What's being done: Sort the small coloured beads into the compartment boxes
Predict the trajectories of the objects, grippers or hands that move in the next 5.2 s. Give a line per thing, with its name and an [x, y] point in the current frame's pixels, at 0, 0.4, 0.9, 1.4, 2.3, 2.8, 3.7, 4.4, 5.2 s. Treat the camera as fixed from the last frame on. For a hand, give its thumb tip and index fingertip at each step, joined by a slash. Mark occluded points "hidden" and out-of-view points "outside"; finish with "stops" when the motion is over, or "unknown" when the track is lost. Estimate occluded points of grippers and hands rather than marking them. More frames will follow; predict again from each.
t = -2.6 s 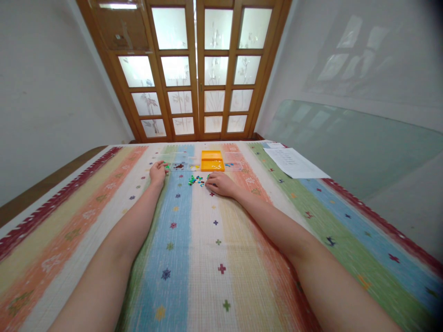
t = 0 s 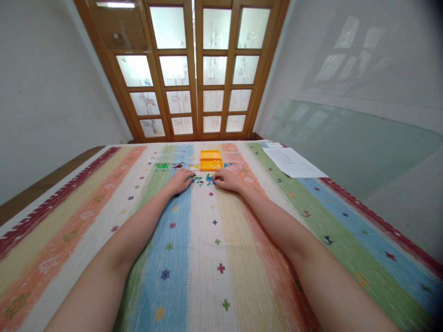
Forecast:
small green bead: hidden hidden hidden hidden [184, 174] [181, 169] [164, 168] hidden hidden
small blue bead: hidden hidden [223, 167] [233, 161] [229, 163] [226, 164] [226, 166] hidden hidden
left hand: [193, 179]/[197, 177] [187, 177]/[190, 177] [188, 177]/[192, 177] [189, 178]/[192, 179] [187, 175]/[189, 175] [184, 168]/[185, 167] [164, 164]/[160, 160] [185, 180]/[187, 179] [183, 174]/[184, 173]
right hand: [216, 181]/[213, 183] [214, 182]/[213, 183] [224, 168]/[222, 168] [236, 163]/[233, 159] [232, 164]/[229, 161] [229, 165]/[226, 163] [229, 167]/[224, 165] [214, 175]/[211, 176] [206, 187]/[202, 186]

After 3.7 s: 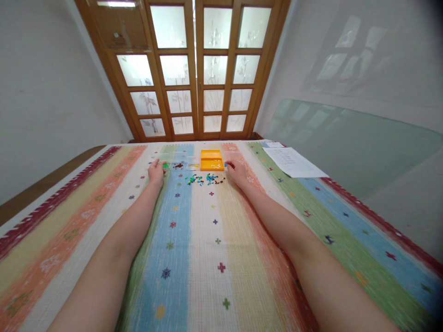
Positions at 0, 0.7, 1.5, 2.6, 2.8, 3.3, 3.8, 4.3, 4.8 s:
small blue bead: hidden hidden hidden [222, 167] [227, 165] [233, 162] [232, 163] hidden hidden
left hand: [164, 164]/[160, 159] [185, 180]/[187, 179] [183, 174]/[184, 173] unknown
right hand: [229, 166]/[225, 164] [214, 175]/[211, 176] [206, 186]/[203, 186] [223, 168]/[222, 168] [230, 165]/[228, 164] [235, 164]/[232, 161] [235, 165]/[231, 162] [231, 166]/[228, 163] [217, 172]/[214, 173]

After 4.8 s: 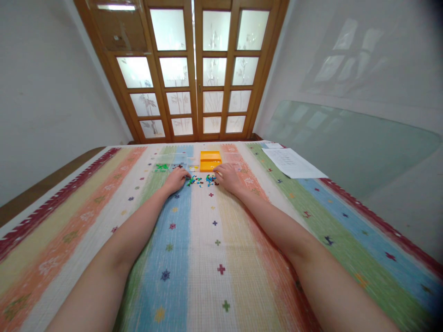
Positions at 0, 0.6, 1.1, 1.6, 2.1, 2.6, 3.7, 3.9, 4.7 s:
small green bead: hidden [186, 176] [185, 176] [169, 166] [165, 167] hidden hidden hidden hidden
left hand: [184, 179]/[191, 179] [186, 178]/[187, 179] [186, 179]/[186, 180] [171, 165]/[171, 165] [164, 166]/[159, 159] [173, 168]/[172, 160] [189, 180]/[192, 180] [189, 180]/[192, 180] [188, 177]/[190, 177]
right hand: [216, 173]/[213, 174] [211, 178]/[209, 180] [210, 180]/[210, 181] [205, 189]/[202, 189] [206, 187]/[204, 188] [208, 186]/[207, 188] [237, 165]/[232, 162] [237, 165]/[232, 162] [227, 169]/[223, 167]

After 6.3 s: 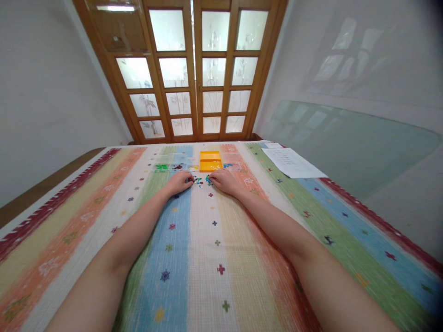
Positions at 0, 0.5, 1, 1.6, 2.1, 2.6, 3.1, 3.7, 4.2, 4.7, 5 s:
small green bead: hidden hidden hidden hidden hidden [188, 179] [188, 179] [169, 167] [166, 167] hidden hidden
left hand: [193, 182]/[194, 183] [195, 182]/[196, 183] [182, 171]/[185, 168] [183, 174]/[187, 169] [186, 180]/[192, 181] [188, 180]/[188, 180] [189, 180]/[189, 180] [170, 166]/[171, 165] [167, 168]/[167, 164] [171, 168]/[171, 163] [173, 170]/[176, 166]

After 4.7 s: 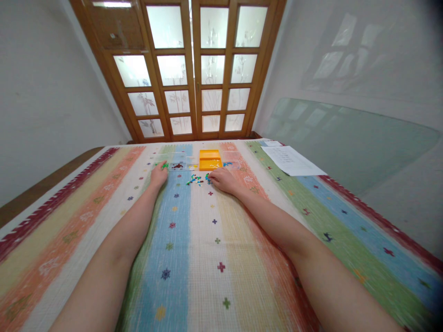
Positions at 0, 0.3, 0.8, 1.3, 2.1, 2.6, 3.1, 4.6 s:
small green bead: hidden hidden hidden hidden [185, 177] [180, 169] [157, 165] [159, 165]
left hand: [170, 167]/[170, 162] [173, 169]/[175, 165] [191, 179]/[193, 178] [190, 179]/[195, 179] [187, 178]/[187, 179] [182, 172]/[183, 171] [157, 163]/[157, 162] [158, 166]/[161, 164]
right hand: [211, 179]/[209, 180] [210, 180]/[208, 181] [204, 184]/[201, 183] [204, 184]/[201, 183] [203, 185]/[202, 185] [202, 187]/[202, 187] [202, 188]/[202, 188] [206, 183]/[204, 184]

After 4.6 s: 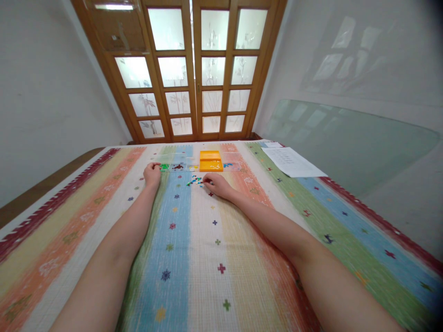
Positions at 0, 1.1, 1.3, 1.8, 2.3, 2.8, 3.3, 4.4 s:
left hand: [159, 167]/[161, 165] [187, 182]/[189, 181] [189, 184]/[191, 182] [190, 183]/[191, 182] [193, 184]/[192, 184] [193, 185]/[193, 185] [194, 185]/[194, 186] [186, 172]/[186, 172]
right hand: [207, 184]/[204, 184] [219, 170]/[216, 168] [221, 168]/[220, 161] [219, 172]/[216, 164] [208, 180]/[205, 179] [204, 186]/[201, 183] [205, 186]/[201, 185] [223, 167]/[222, 168]

